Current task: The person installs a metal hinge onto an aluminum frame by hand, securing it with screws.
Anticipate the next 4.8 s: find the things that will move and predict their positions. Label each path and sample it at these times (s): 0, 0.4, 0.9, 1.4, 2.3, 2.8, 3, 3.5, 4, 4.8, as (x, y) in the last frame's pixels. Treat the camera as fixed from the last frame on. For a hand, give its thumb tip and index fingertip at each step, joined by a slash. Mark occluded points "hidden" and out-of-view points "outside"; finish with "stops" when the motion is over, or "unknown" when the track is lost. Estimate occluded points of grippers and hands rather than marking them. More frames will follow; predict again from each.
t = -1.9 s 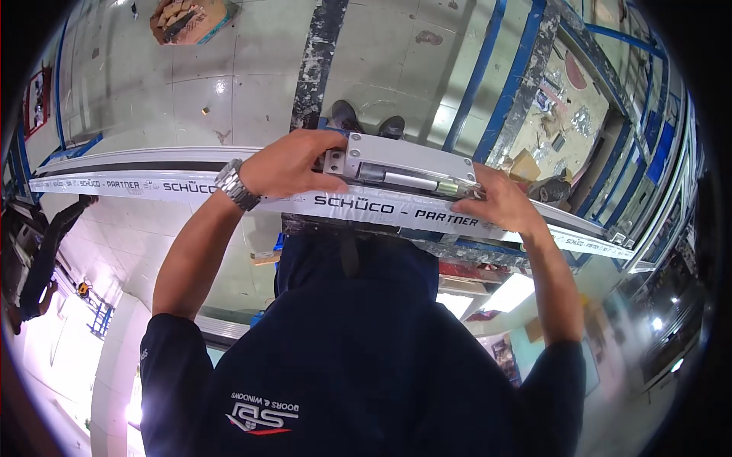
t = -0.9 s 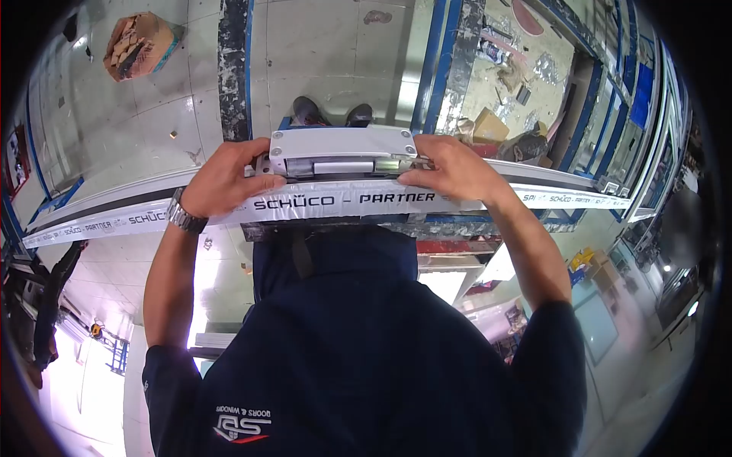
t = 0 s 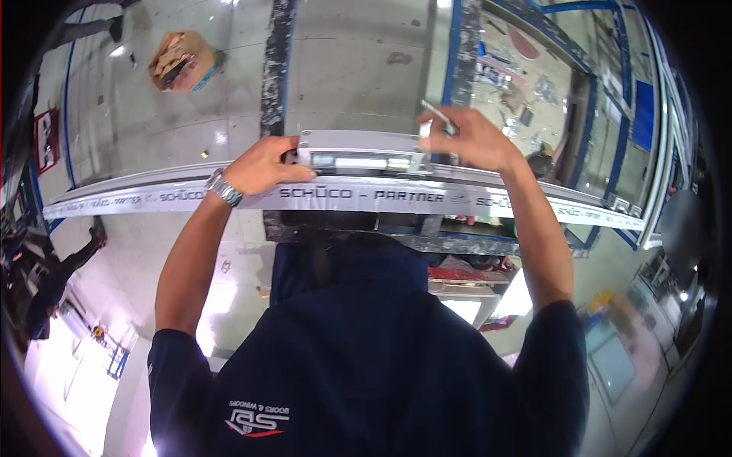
silver metal hinge: (361, 154) (361, 151) (360, 151) (340, 147) (354, 151) (355, 149) (351, 147) (357, 138) (346, 148) (342, 154)
thin metal hand tool: (440, 118) (508, 146) hidden hidden hidden hidden hidden hidden hidden hidden
left hand: (314, 177)/(307, 157) (312, 177)/(307, 156) (312, 176)/(309, 152) (310, 171)/(299, 154) (212, 157)/(207, 147) (216, 155)/(209, 144) (217, 155)/(209, 143) (217, 153)/(208, 141) (218, 151)/(210, 142) (221, 149)/(214, 144)
right hand: (423, 139)/(428, 123) (508, 114)/(503, 117) (484, 90)/(495, 83) (358, 171)/(357, 133) (362, 162)/(358, 138) (359, 158)/(355, 140) (356, 154)/(351, 137) (358, 141)/(361, 138) (351, 154)/(351, 132) (358, 166)/(356, 134)

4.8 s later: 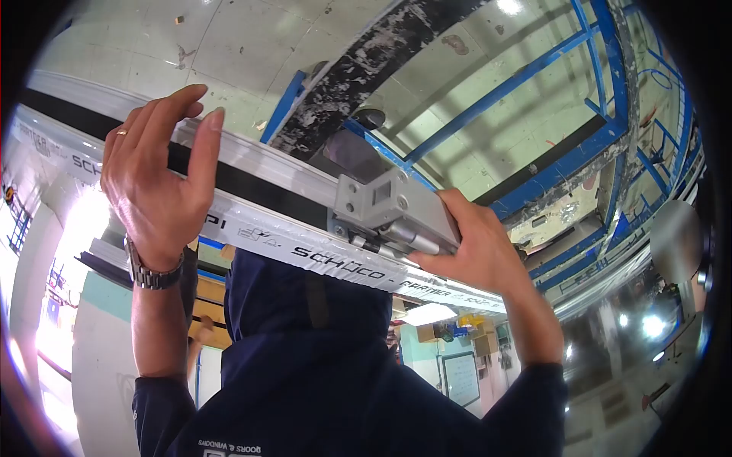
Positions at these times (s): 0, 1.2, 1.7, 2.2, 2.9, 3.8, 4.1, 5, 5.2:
silver metal hinge: (400, 217) (416, 240) (411, 245) (412, 241) (416, 253) (402, 263) (401, 275) (405, 280) (415, 277)
left hand: (211, 113)/(199, 92) (361, 248)/(355, 201) (359, 253)/(352, 210) (359, 259)/(362, 206) (382, 268)/(390, 217) (343, 274)/(393, 216) (336, 288)/(388, 226) (400, 240)/(398, 229) (403, 236)/(401, 229)
right hand: (416, 260)/(432, 202) (408, 282)/(436, 233) (403, 288)/(429, 232) (404, 282)/(426, 224) (415, 299)/(438, 245) (412, 298)/(440, 256) (408, 300)/(443, 272) (427, 321)/(445, 286) (434, 323)/(464, 269)

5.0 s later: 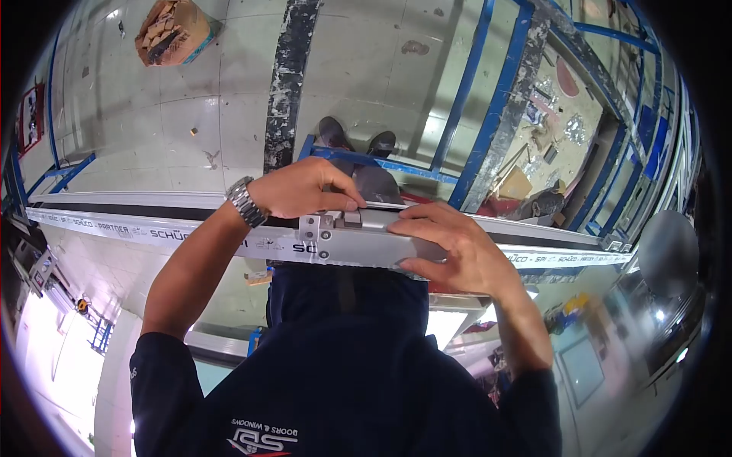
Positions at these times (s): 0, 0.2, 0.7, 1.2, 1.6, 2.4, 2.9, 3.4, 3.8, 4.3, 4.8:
silver metal hinge: (372, 238) (380, 233) (381, 243) (379, 254) (380, 256) (379, 249) (379, 249) (379, 248) (384, 240) stops
left hand: (356, 210)/(361, 205) (354, 205)/(360, 204) (356, 205)/(361, 205) (353, 210)/(359, 205) (354, 205)/(363, 198) (330, 203)/(324, 214) (334, 197)/(324, 215) (336, 196)/(322, 216) (337, 187)/(321, 210) (338, 187)/(315, 203) (338, 197)/(328, 198)
right hand: (409, 269)/(399, 228) (420, 270)/(425, 212) (431, 284)/(438, 233) (428, 287)/(422, 275) (414, 304)/(430, 279) (431, 214)/(439, 228) (431, 210)/(439, 227) (432, 208)/(439, 226) (431, 198)/(437, 219) stops

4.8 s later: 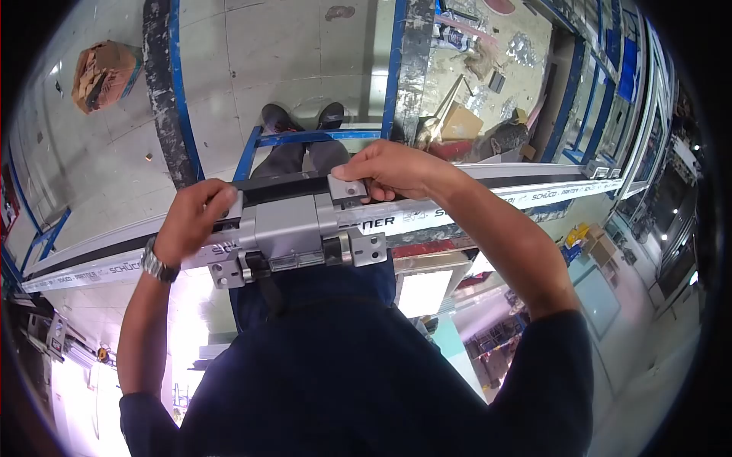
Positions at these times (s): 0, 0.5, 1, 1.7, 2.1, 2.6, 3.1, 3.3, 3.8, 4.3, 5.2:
silver metal hinge: (291, 226) (290, 226) (290, 226) (285, 221) (287, 208) (280, 221) (280, 221) (280, 222) (282, 221) (281, 227) (278, 226)
left hand: (235, 192)/(232, 195) (220, 233)/(239, 185) (216, 231)/(233, 186) (222, 225)/(227, 191) (221, 219)/(225, 189) (218, 231)/(215, 196) (216, 231)/(218, 200) (215, 230)/(218, 199) (217, 215)/(220, 186) (217, 215)/(219, 198) (216, 216)/(218, 200)
right hand: (336, 170)/(348, 187) (338, 174)/(351, 185) (356, 211)/(341, 163) (359, 188)/(332, 164) (362, 189)/(329, 162) (369, 191)/(334, 161) (356, 202)/(327, 162) (338, 183)/(333, 180) (347, 191)/(335, 177) (348, 190)/(335, 178) (342, 179)/(335, 175)

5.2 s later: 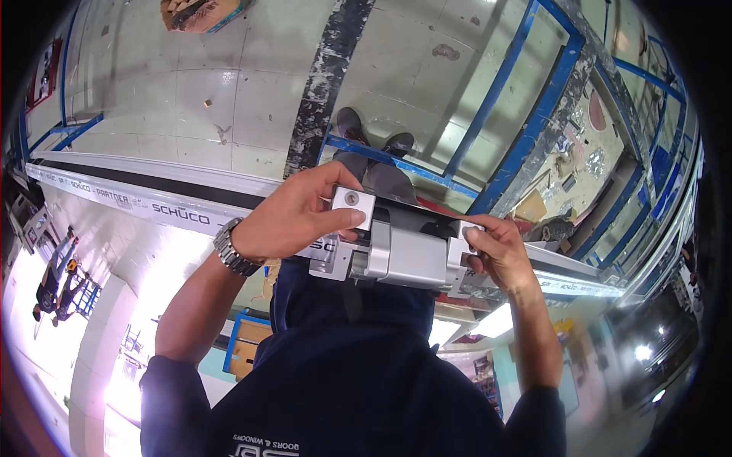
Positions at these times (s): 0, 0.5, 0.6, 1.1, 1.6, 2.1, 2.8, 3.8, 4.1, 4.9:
silver metal hinge: (406, 249) (404, 253) (404, 253) (409, 245) (411, 242) (409, 235) (409, 246) (408, 227) (408, 238) (407, 254)
left hand: (361, 217)/(358, 200) (350, 205)/(349, 193) (351, 204)/(349, 192) (353, 191)/(355, 186) (348, 190)/(352, 183) (345, 183)/(351, 175) (336, 269)/(326, 271) (328, 269)/(317, 251) (371, 201)/(348, 200) (367, 226)/(354, 202)

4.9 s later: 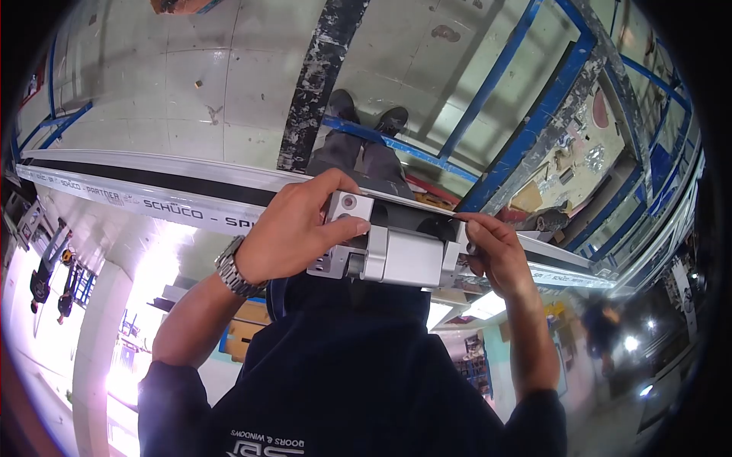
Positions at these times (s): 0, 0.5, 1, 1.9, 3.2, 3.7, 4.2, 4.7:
silver metal hinge: (403, 249) (401, 250) (406, 263) (396, 283) (442, 306) (458, 322) (456, 336) (427, 335)
left hand: (364, 224)/(350, 197) (363, 225)/(349, 197) (371, 239)/(380, 200) (357, 254)/(368, 220) (446, 315)/(446, 272) (469, 330)/(469, 293) (467, 347)/(469, 289) (418, 373)/(441, 304)
right hand: (470, 223)/(455, 219) (473, 225)/(462, 227) (477, 252)/(467, 253) (378, 288)/(397, 235) (481, 301)/(461, 271) (490, 323)/(481, 289) (497, 334)/(480, 306) (471, 322)/(440, 291)

